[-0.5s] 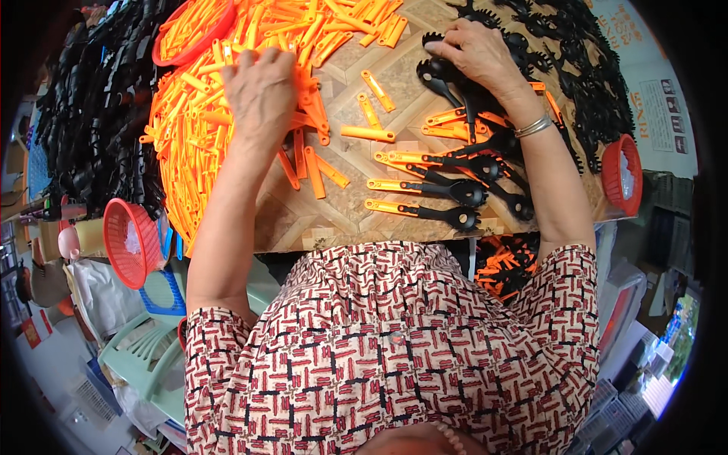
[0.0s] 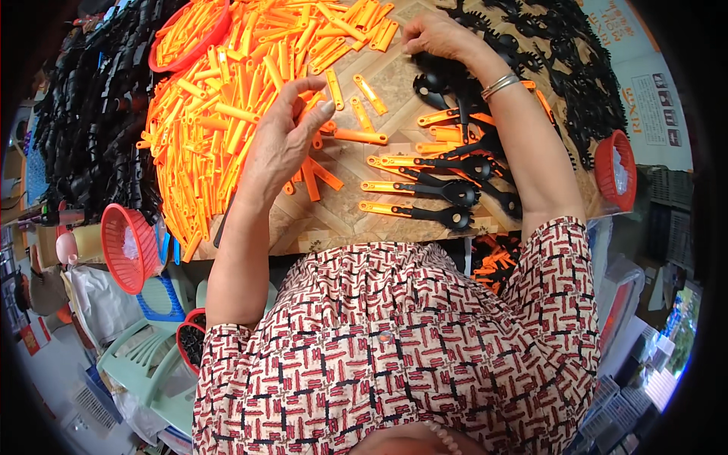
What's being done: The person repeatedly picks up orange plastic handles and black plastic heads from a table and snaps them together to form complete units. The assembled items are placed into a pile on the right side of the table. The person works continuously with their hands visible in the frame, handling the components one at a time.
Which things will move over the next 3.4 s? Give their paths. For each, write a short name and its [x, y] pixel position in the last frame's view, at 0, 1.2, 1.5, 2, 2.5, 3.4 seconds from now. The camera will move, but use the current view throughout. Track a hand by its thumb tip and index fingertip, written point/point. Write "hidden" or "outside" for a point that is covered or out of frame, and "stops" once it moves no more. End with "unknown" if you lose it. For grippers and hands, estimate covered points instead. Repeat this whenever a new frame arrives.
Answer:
black plastic utensil head: [441, 66] [392, 138] [392, 155] [387, 171] [384, 173] [375, 217]
orange plastic handle: [314, 116] [332, 160] [328, 160] [326, 166] [331, 177] [326, 220]
left hand: [330, 102]/[323, 94] [341, 163]/[338, 154] [330, 163]/[324, 153] [322, 175]/[326, 161] [324, 182]/[328, 171] [321, 221]/[324, 210]
right hand: [403, 43]/[413, 43] [424, 148]/[422, 120] [422, 162]/[420, 139] [413, 177]/[409, 157] [411, 180]/[405, 160] [377, 221]/[355, 221]

